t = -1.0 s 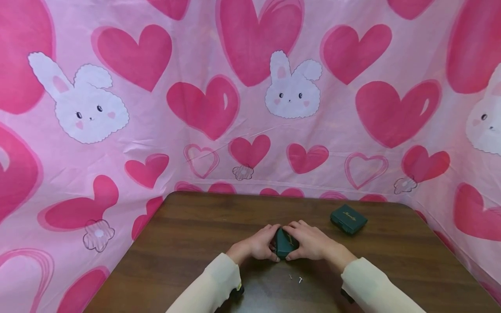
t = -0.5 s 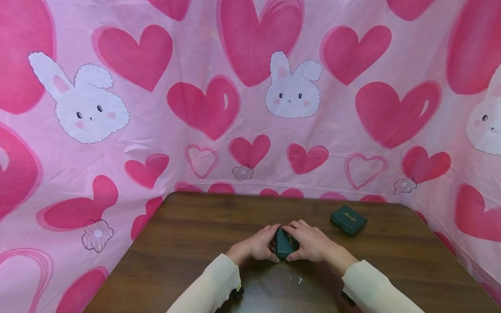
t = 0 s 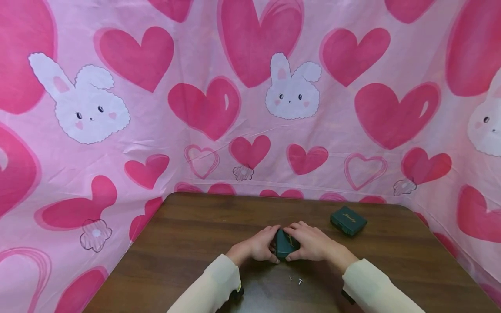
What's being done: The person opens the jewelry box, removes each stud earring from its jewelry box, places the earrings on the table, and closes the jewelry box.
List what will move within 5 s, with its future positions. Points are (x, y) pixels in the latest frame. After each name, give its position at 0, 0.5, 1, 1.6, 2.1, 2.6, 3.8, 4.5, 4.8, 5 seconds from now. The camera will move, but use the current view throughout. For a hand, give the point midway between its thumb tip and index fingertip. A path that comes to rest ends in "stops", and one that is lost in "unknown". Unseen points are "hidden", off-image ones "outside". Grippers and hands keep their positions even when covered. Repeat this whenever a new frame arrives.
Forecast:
dark green jewelry box lid: (287, 243) (285, 243) (286, 241) (288, 241) (288, 241) (290, 242) (300, 243) (303, 242) stops
right hand: (285, 247) (284, 246) (285, 244) (286, 245) (287, 246) (288, 247) (298, 248) (302, 246) (304, 246) (307, 246)

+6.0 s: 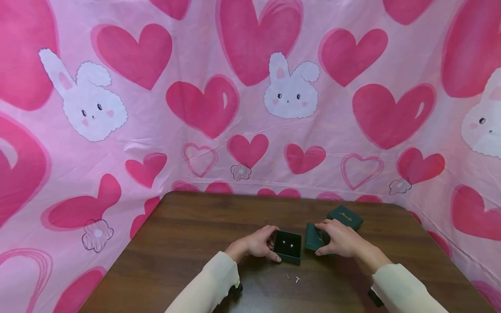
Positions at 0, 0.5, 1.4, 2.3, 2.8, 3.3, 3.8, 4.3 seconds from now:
dark green jewelry box lid: (317, 237) (322, 240) (326, 242) (325, 243) (331, 239) stops
right hand: (316, 243) (322, 245) (326, 246) (322, 249) (319, 250) (310, 247) (300, 246) (294, 248)

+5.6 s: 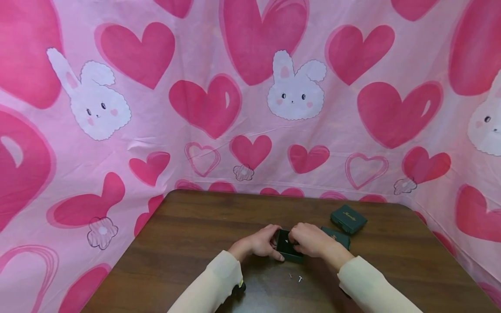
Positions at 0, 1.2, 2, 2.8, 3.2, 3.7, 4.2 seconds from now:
right hand: (294, 251) (295, 249) (299, 250) (298, 256) (297, 254) (298, 255) (296, 262)

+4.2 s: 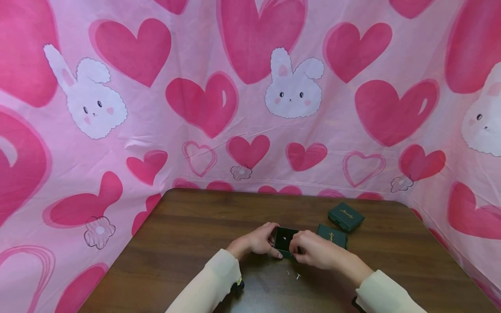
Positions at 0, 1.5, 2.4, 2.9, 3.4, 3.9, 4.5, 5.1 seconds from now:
right hand: (293, 259) (290, 275) (295, 256) (297, 253) (298, 245) (291, 240) (286, 239) (284, 241)

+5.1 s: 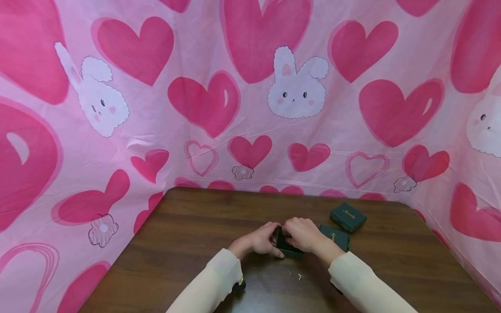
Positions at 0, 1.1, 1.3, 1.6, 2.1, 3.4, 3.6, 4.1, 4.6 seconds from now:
right hand: (286, 243) (287, 244) (288, 243) (289, 242) (292, 246) (297, 255) (298, 253) (298, 255) (300, 258)

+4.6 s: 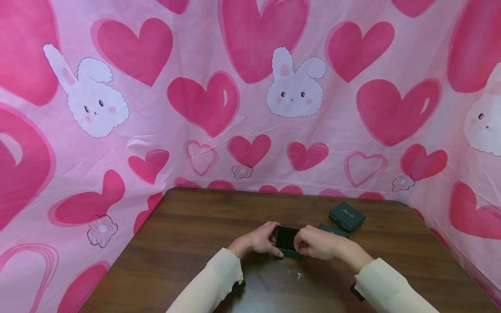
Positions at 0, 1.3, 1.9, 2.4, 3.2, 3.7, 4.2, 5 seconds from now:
right hand: (299, 255) (294, 272) (293, 274) (299, 258) (305, 250) (314, 248) (320, 245) (329, 244)

